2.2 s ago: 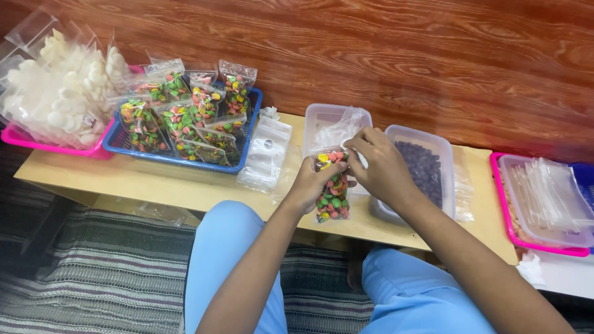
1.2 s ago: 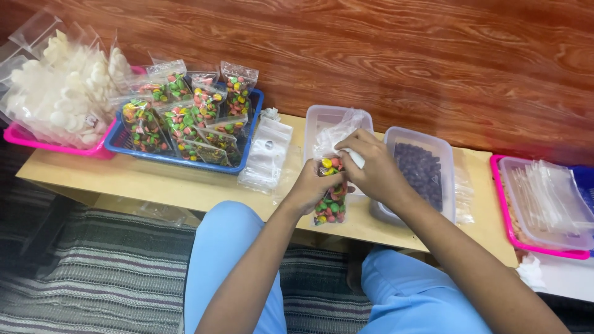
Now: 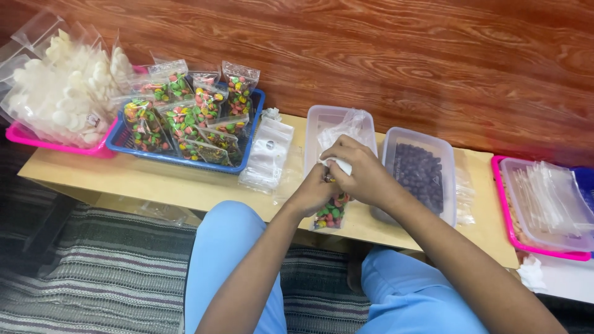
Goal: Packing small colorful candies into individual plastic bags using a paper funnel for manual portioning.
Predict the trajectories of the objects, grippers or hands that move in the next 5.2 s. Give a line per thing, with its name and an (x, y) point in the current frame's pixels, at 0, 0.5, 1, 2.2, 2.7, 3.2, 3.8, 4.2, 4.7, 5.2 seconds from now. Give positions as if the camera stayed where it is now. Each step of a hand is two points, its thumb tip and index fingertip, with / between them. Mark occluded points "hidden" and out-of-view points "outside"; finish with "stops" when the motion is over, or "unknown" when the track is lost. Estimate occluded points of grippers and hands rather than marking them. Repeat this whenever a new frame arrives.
crumpled white tissue: (341, 166) (351, 160) (350, 161) (352, 163) (352, 157) (348, 160) (357, 159) (354, 158) (345, 164) (343, 167)
left hand: (352, 187)/(355, 180) (353, 189)/(358, 181) (350, 187)/(351, 180) (340, 155)/(347, 169) (320, 142)/(357, 168) (314, 143)/(352, 164) (307, 141)/(351, 165) (320, 142)/(359, 172) (318, 138)/(348, 162) (318, 134)/(336, 159)
right hand: (331, 163)/(323, 162) (350, 159)/(346, 156) (342, 159)/(333, 156) (342, 160)/(334, 157) (347, 154)/(342, 149) (339, 159)/(331, 152) (351, 157)/(343, 152) (349, 156)/(342, 150) (336, 163)/(328, 159) (332, 166)/(324, 162)

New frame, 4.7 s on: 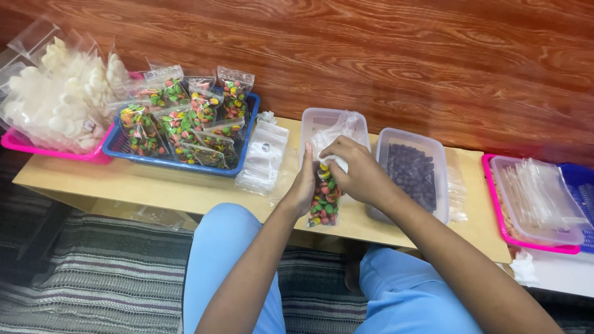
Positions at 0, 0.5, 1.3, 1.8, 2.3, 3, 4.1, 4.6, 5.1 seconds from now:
crumpled white tissue: (338, 163) (337, 167) (334, 172) (332, 186) (340, 176) (344, 172) (348, 165) stops
left hand: (311, 138)/(341, 162) (310, 134)/(329, 159) (310, 139)/(342, 158) (309, 147)/(335, 164) (308, 141)/(340, 159) (307, 129)/(340, 163) (304, 131)/(327, 148) (304, 131)/(314, 142) (299, 130)/(320, 148)
right hand: (329, 163)/(321, 159) (325, 166)/(317, 162) (323, 168)/(316, 165) (319, 186)/(314, 183) (328, 172)/(323, 171) (335, 170)/(325, 167) (338, 165)/(330, 158) (341, 162)/(335, 150) (343, 162)/(334, 150)

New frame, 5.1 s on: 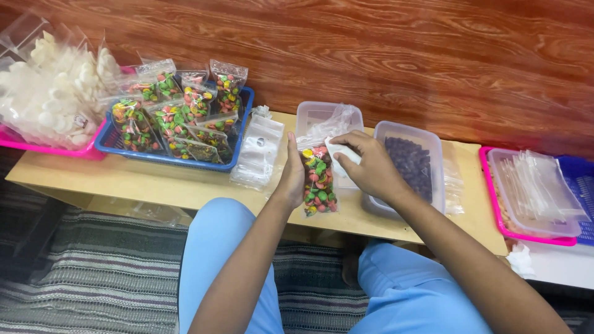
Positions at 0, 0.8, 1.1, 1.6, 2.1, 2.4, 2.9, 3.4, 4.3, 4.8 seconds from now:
clear zip bag of colorful candies: (318, 179) (305, 169) (305, 166) (309, 171) (308, 171) (309, 171) (311, 178) (310, 184) (309, 180) (308, 174)
crumpled white tissue: (343, 155) (335, 176) (336, 177) (338, 169) (338, 184) (327, 178) (313, 162) (313, 179) (310, 198) (308, 209)
left hand: (292, 123)/(315, 142) (269, 126)/(313, 133) (267, 127)/(314, 131) (275, 127)/(323, 135) (273, 129)/(320, 139) (280, 119)/(320, 137) (282, 131)/(325, 143) (300, 132)/(334, 140) (285, 132)/(323, 141) (278, 133)/(319, 139)
right hand: (338, 155)/(329, 143) (328, 177)/(318, 166) (328, 171)/(318, 166) (329, 165)/(321, 160) (330, 179)/(325, 179) (322, 183)/(318, 182) (316, 168)/(309, 163) (317, 190)/(316, 188) (310, 197)/(311, 197) (309, 211)/(306, 211)

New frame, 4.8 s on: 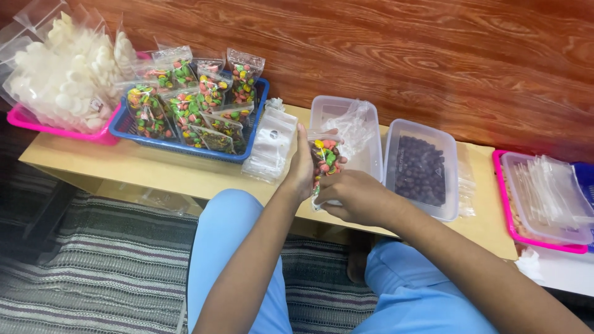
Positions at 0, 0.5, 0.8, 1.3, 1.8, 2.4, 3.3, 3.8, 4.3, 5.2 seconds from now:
crumpled white tissue: (323, 203) (321, 196) (329, 180) (331, 196) (339, 178) (335, 180) (334, 205) (342, 168) (338, 196) (340, 191)
left hand: (296, 126)/(335, 133) (289, 123)/(333, 131) (296, 121)/(327, 138) (313, 127)/(341, 144) (311, 127)/(327, 143) (313, 121)/(334, 146) (302, 124)/(340, 146) (314, 114)/(336, 144) (294, 122)/(338, 141) (291, 124)/(333, 138)
right hand: (324, 206)/(321, 206) (322, 200)/(319, 197) (325, 184)/(324, 181) (328, 201)/(323, 199) (335, 183)/(330, 178) (331, 185)/(327, 180) (335, 213)/(329, 213) (339, 173)/(336, 169) (337, 203)/(333, 201) (340, 198)/(333, 196)

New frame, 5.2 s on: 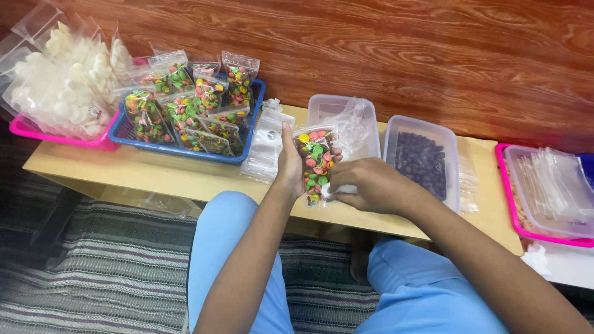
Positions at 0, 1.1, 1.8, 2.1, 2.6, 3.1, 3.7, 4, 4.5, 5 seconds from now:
clear zip bag of colorful candies: (317, 165) (319, 165) (319, 167) (318, 167) (321, 167) (321, 172) (317, 174) (313, 176) (292, 151) (263, 106)
crumpled white tissue: (336, 190) (350, 187) (352, 195) (356, 205) (348, 182) (345, 167) (342, 164) (336, 167) (345, 100) (303, 71)
left hand: (285, 124)/(328, 137) (284, 123)/(330, 138) (291, 119)/(317, 141) (283, 122)/(331, 137) (290, 117)/(318, 137) (300, 116)/(328, 141) (299, 114)/(325, 141) (300, 115)/(325, 143) (276, 95)/(308, 139) (250, 53)/(251, 79)
right hand: (337, 197)/(329, 195) (345, 194)/(344, 192) (345, 190)/(342, 190) (342, 198)/(340, 198) (339, 181)/(333, 177) (336, 164)/(333, 158) (336, 160)/(334, 154) (326, 162)/(322, 158) (337, 100)/(324, 92) (284, 82)/(287, 80)

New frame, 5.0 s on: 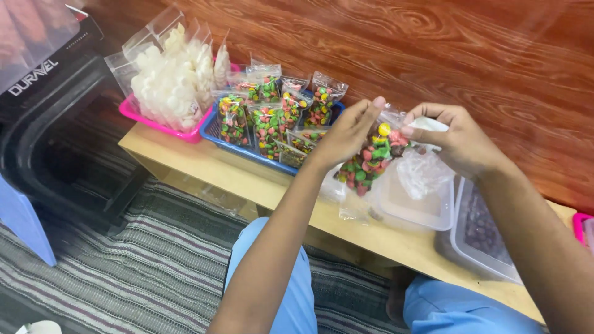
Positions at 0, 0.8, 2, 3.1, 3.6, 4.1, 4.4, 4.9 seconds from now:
clear zip bag of colorful candies: (373, 153) (322, 92) (324, 120) hidden hidden (338, 151) stops
crumpled white tissue: (428, 128) (352, 86) (340, 119) (354, 115) (401, 116) (483, 163) (501, 194) (501, 224)
clear zip bag of colorful candies: (323, 99) (323, 99) (323, 99) (330, 106) (373, 99) (442, 161) (461, 190) (474, 225)
left hand: (383, 102)/(370, 124) (311, 140)/(320, 134) (322, 136)/(322, 134) (336, 132)/(329, 113) (347, 137)/(347, 110) (437, 159)/(417, 125) (453, 163)/(454, 161) (483, 193)/(485, 185)
right hand: (401, 134)/(404, 130) (339, 90)/(341, 84) (331, 128)/(331, 119) (352, 97)/(349, 97) (400, 91)/(397, 90) (471, 137)/(467, 139) (489, 166)/(485, 168) (499, 199)/(494, 201)

